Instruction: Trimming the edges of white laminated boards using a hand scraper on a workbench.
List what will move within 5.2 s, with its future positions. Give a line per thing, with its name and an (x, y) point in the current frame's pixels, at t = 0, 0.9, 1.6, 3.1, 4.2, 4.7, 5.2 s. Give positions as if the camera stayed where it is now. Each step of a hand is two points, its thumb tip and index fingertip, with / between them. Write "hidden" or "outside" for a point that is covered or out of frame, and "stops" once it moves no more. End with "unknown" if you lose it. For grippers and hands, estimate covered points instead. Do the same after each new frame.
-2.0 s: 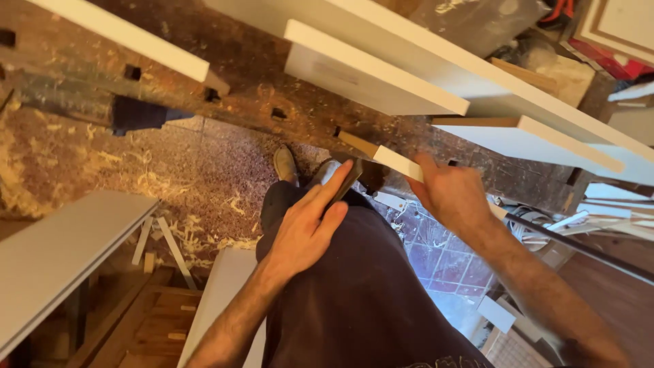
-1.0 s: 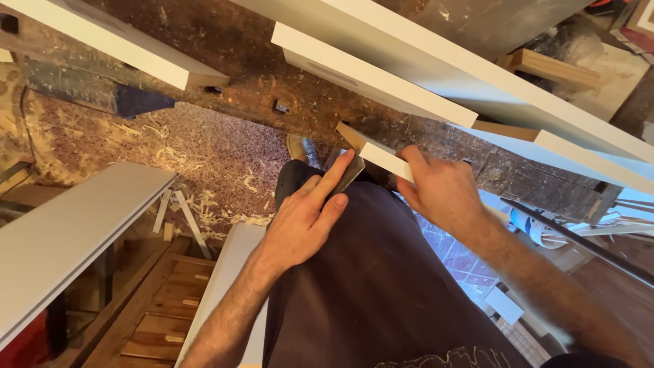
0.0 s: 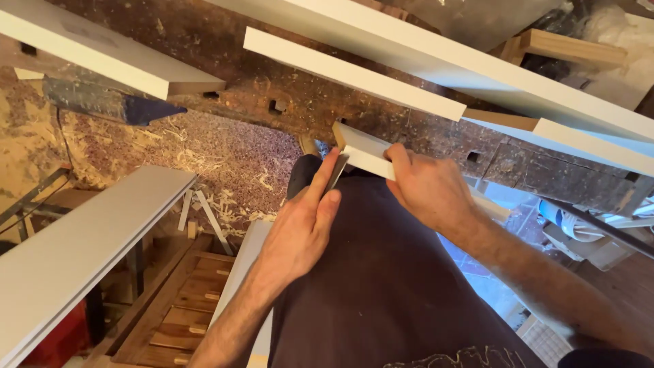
wide chisel with wooden handle: (327, 186) (308, 203) (262, 160) (39, 51) (18, 70) (29, 73) (231, 171)
small white laminated board: (414, 172) (431, 185) (422, 169) (427, 185) (429, 184) (431, 183) (437, 180)
white laminated board with gray stamp: (92, 51) (92, 51) (92, 51) (92, 51) (13, 8) (10, 11) (97, 33)
left hand: (335, 194)/(336, 148) (334, 219)/(327, 174) (320, 177)/(337, 132) (154, 92)/outside (49, 83)/(54, 19) (108, 82)/(66, 19) (264, 205)/(303, 146)
right hand: (388, 183)/(397, 162) (407, 194)/(418, 180) (473, 204)/(485, 182) (471, 207)/(473, 199) (466, 215)/(475, 199) (471, 215)/(479, 198) (480, 214)/(486, 195)

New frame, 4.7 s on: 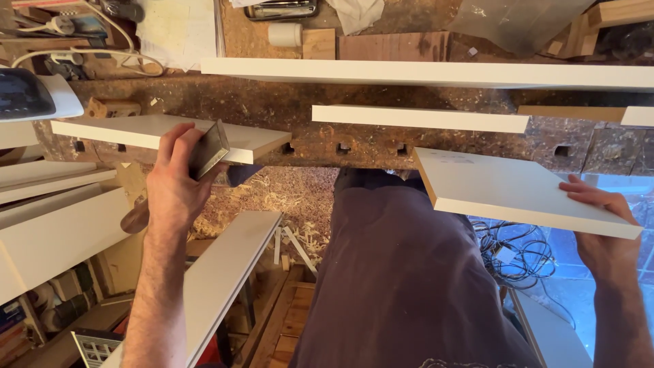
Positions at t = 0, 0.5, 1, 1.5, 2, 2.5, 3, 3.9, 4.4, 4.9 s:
wide chisel with wooden handle: (184, 174) (326, 222) (358, 191) (357, 187) (376, 206) (545, 206) (572, 213) (464, 197) (430, 230) (357, 239)
small white laminated board: (513, 190) (519, 186) (521, 185) (524, 185) (532, 182) (566, 181) (579, 184) (561, 193) (494, 216) (578, 256)
white laminated board with gray stamp: (169, 136) (219, 136) stops
left hand: (226, 166)/(199, 132) (355, 245)/(376, 190) (411, 211)/(434, 185) (421, 215)/(440, 190) (477, 218)/(463, 186) outside/(613, 207) outside/(619, 191) (520, 232)/(530, 200) (490, 258)/(482, 219) (380, 247)/(376, 225)
right hand: (569, 217)/(575, 197) (579, 215)/(583, 193) (577, 204)/(581, 189) (587, 196)/(586, 184) (590, 193)/(595, 184) (610, 194)/(613, 186) (602, 199)/(618, 190) (652, 277)/(626, 266) (524, 244)/(524, 243) (603, 286)/(612, 260)

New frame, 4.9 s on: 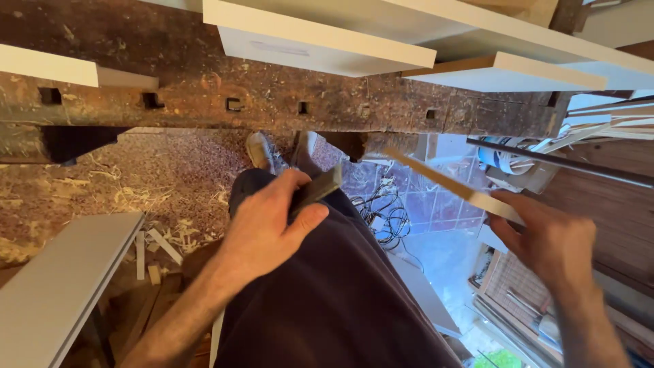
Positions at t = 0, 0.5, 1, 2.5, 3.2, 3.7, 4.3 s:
wide chisel with wooden handle: (291, 204) (301, 227) (359, 191) (382, 180) (368, 182) (332, 192) (344, 158)
small white laminated board: (475, 196) (428, 152) (423, 149) (444, 161) (451, 162) (442, 162) (448, 166)
left hand: (324, 207)/(308, 188) (341, 210)/(339, 160) (394, 177)/(392, 136) (407, 172)/(397, 137) (394, 186)/(411, 158) (393, 207)/(398, 158) (397, 194)/(408, 165)
right hand: (494, 217)/(499, 194) (436, 167)/(442, 149) (422, 158)/(418, 135) (415, 176)/(406, 152) (426, 181)/(421, 165) (481, 188)/(501, 162) (488, 186)/(492, 170)

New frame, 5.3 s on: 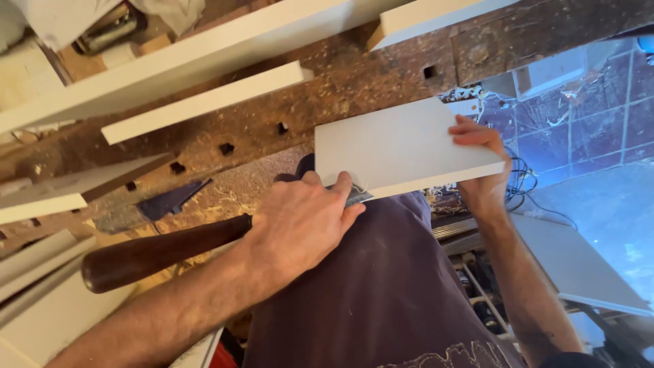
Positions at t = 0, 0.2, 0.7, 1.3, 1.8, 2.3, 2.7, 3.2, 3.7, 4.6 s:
wide chisel with wooden handle: (255, 223) (307, 207) (391, 177) (407, 171) (354, 183) (370, 191) (365, 205) (287, 206) (337, 196) (369, 188)
small white laminated board: (401, 149) (397, 147) (390, 141) (388, 134) (389, 140) (401, 148) (398, 157) (477, 177) (626, 69) (604, 21)
left hand: (362, 206)/(343, 174) (419, 193)/(394, 161) (501, 164)/(460, 150) (515, 161)/(473, 137) (401, 167)/(409, 155) (417, 180)/(428, 179) (441, 242)/(417, 195) (311, 212)/(300, 203) (358, 195)/(345, 194) (391, 183)/(377, 186)
right hand: (447, 165)/(459, 142) (451, 154)/(465, 139) (459, 150)/(472, 139) (459, 142)/(475, 129) (480, 145)/(540, 85) (544, 150)/(465, 153) (476, 198)/(445, 196) (543, 228)/(544, 217) outside outside

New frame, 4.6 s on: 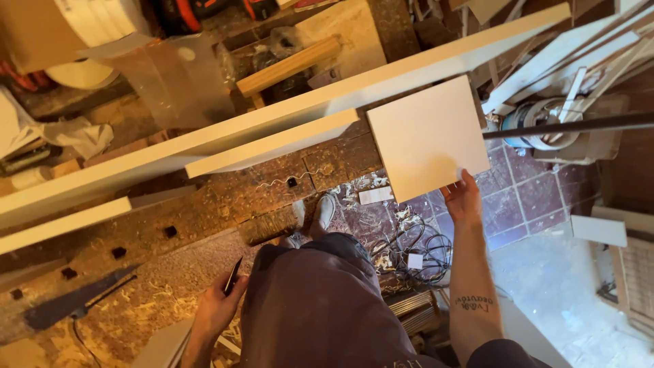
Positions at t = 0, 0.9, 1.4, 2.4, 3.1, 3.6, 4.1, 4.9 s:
wide chisel with wooden handle: (229, 283) (174, 321) (127, 333) (79, 326) (90, 320) (85, 322) outside (39, 348)
small white laminated board: (428, 138) (414, 139) stops
small white laminated board: (274, 145) (267, 162) (289, 225) (211, 238) (208, 244) (208, 248) (218, 251) (240, 249)
left hand: (245, 278)/(242, 279) (181, 314)/(186, 311) (131, 328)/(140, 322) (75, 326)/(84, 284) (83, 316)/(95, 276) (76, 326)/(94, 283) (80, 355)/(110, 308) (100, 339)/(134, 298)
right hand: (462, 171)/(457, 166) (267, 180)/(248, 161) (285, 242)/(288, 218) (192, 263)/(186, 245) (172, 272)/(159, 253) (172, 283)/(158, 265) (196, 292)/(183, 275) (227, 279)/(226, 262)

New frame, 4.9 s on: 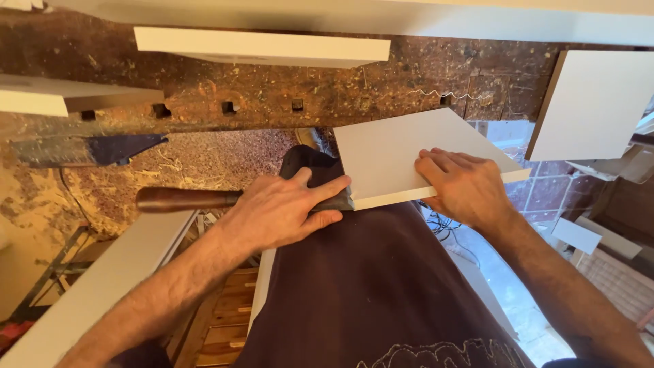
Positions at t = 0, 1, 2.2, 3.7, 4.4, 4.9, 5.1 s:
wide chisel with wooden handle: (250, 199) (255, 173) (317, 195) (499, 168) (430, 168) (411, 157) (419, 162)
small white laminated board: (421, 159) (423, 150) (456, 148) (483, 131) (502, 135) (482, 140) (480, 145)
left hand: (343, 213)/(351, 177) (334, 198)/(353, 166) (419, 191)/(402, 156) (605, 163)/(544, 147) (469, 176)/(483, 142) (464, 164)/(474, 138) (486, 179)/(476, 144)
right hand: (416, 188)/(422, 169) (413, 183)/(418, 160) (433, 178)/(455, 142) (498, 141)/(507, 138) (485, 130)/(503, 93) (454, 215)/(491, 201) (501, 190)/(473, 162)

